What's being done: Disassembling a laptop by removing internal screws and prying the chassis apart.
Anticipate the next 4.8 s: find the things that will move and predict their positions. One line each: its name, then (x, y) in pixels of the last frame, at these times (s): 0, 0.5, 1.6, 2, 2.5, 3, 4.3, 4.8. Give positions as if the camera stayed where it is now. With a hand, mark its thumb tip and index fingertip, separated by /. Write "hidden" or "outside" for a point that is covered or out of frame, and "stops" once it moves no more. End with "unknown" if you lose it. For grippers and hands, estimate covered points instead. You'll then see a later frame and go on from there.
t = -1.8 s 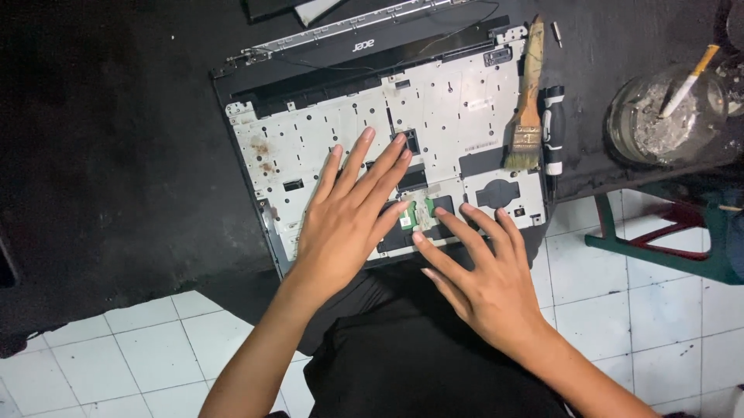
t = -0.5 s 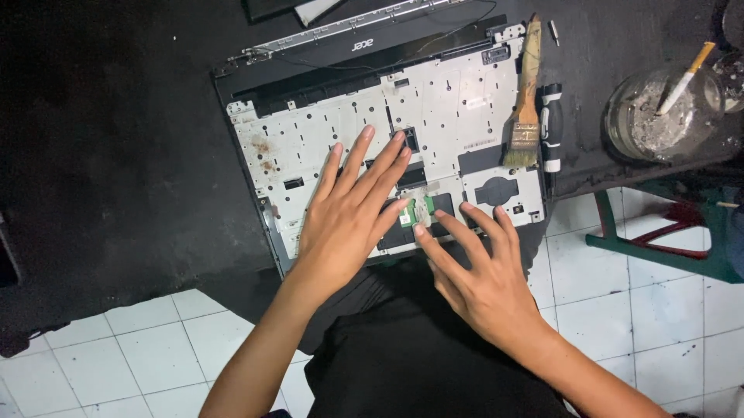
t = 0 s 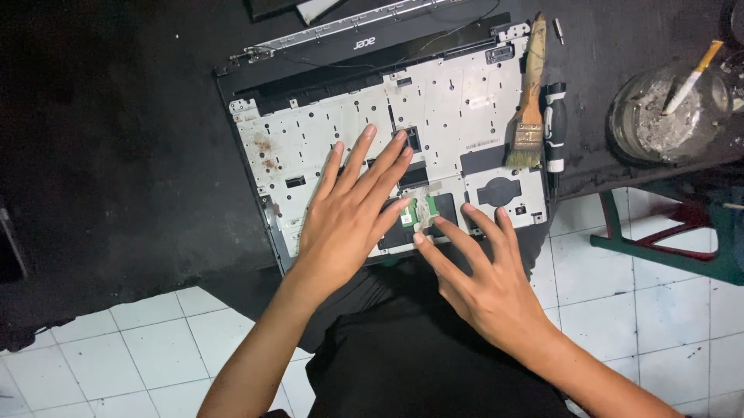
right hand: (440, 270)/(418, 239) (450, 267)/(421, 243) (469, 246)/(422, 225) (496, 253)/(426, 232) (484, 259)/(424, 238) (481, 268)/(419, 229) (467, 250)/(423, 226) (465, 257)/(426, 228)

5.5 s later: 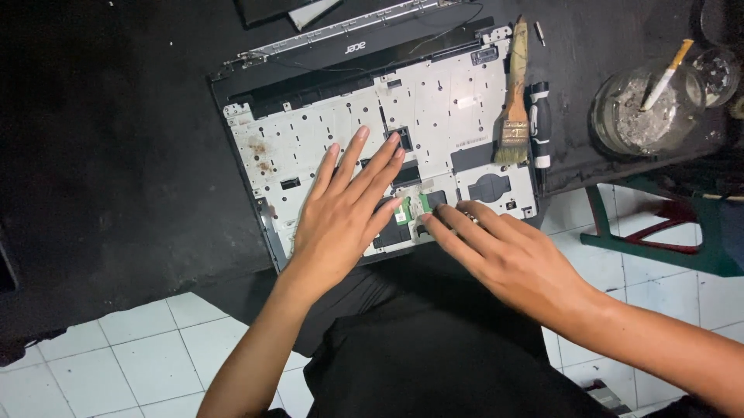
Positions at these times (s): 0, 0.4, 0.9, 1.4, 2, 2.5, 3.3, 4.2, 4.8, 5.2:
right hand: (478, 237)/(431, 217) (478, 238)/(428, 221) (481, 221)/(427, 202) (485, 234)/(424, 213) (462, 227)/(422, 202) (469, 231)/(420, 208) (467, 229)/(433, 205) (465, 241)/(431, 220) (478, 239)/(428, 211) (471, 235)/(426, 208)

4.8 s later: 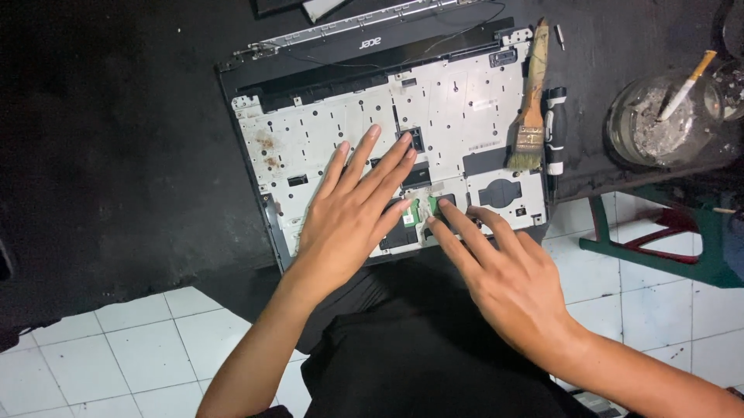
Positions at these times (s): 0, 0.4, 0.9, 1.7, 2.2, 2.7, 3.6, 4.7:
right hand: (487, 245)/(437, 214) (480, 241)/(435, 212) (481, 238)/(435, 210) (487, 240)/(436, 216) (470, 243)/(434, 218) (469, 236)/(434, 210) (481, 239)/(439, 214) (471, 237)/(441, 211)

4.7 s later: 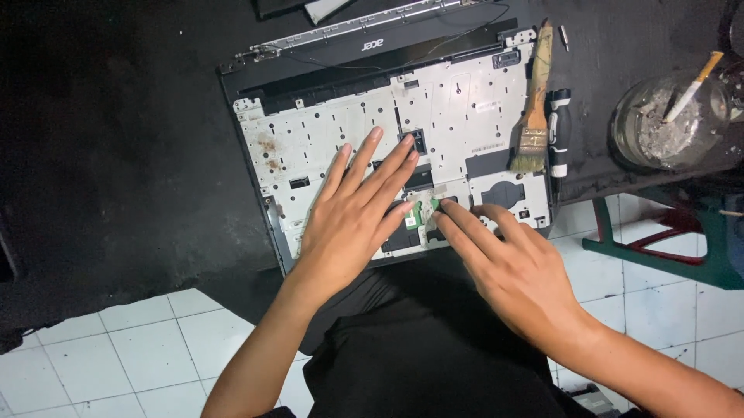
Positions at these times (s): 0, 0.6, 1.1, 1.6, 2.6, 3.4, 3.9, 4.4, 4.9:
right hand: (473, 239)/(443, 214) (469, 241)/(437, 207) (497, 273)/(496, 274) (544, 354)/(539, 345) (538, 355)/(542, 350) (463, 238)/(439, 221) (474, 241)/(437, 213) (498, 244)/(440, 214) (499, 237)/(438, 209)

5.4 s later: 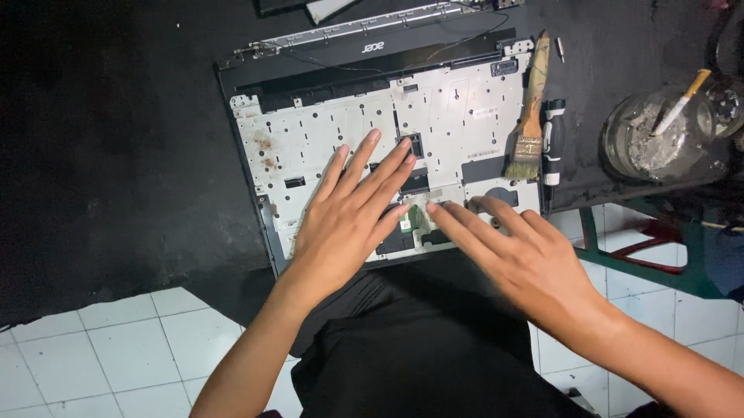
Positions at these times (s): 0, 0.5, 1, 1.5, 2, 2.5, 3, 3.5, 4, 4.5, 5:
left hand: (409, 208)/(417, 156) (408, 208)/(417, 155) (408, 208)/(417, 155) (408, 208)/(416, 154) (408, 208)/(417, 155) (408, 208)/(417, 155) (405, 208)/(416, 159) (403, 209)/(413, 183) (403, 210)/(412, 182) (409, 215)/(420, 185) (410, 215)/(422, 188)
right hand: (494, 237)/(436, 207) (475, 237)/(430, 215) (482, 238)/(429, 214) (480, 238)/(430, 213) (488, 235)/(429, 214) (491, 238)/(435, 214) (488, 241)/(428, 223) (492, 223)/(428, 211) (465, 227)/(444, 207) (551, 282)/(560, 268) (586, 243)/(590, 202)

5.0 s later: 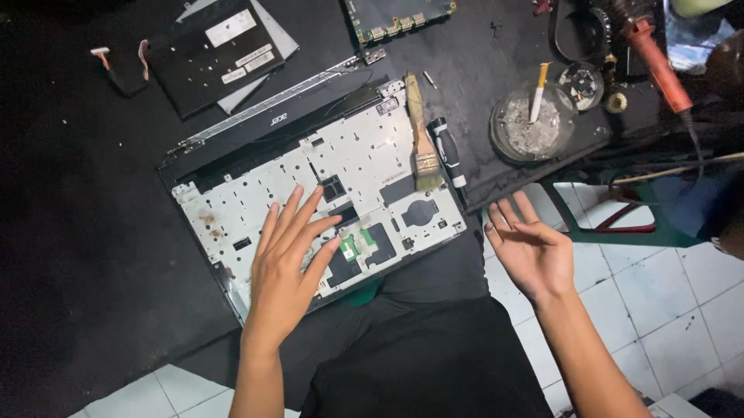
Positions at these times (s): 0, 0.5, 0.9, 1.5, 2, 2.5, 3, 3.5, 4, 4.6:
right hand: (515, 227)/(515, 190) (516, 230)/(511, 191) (512, 235)/(509, 198) (500, 324)/(474, 286) (441, 289)/(447, 292) (441, 240)/(444, 258) (431, 261)/(438, 254) (444, 239)/(425, 247) (434, 247)/(416, 251) (433, 242)/(420, 249)

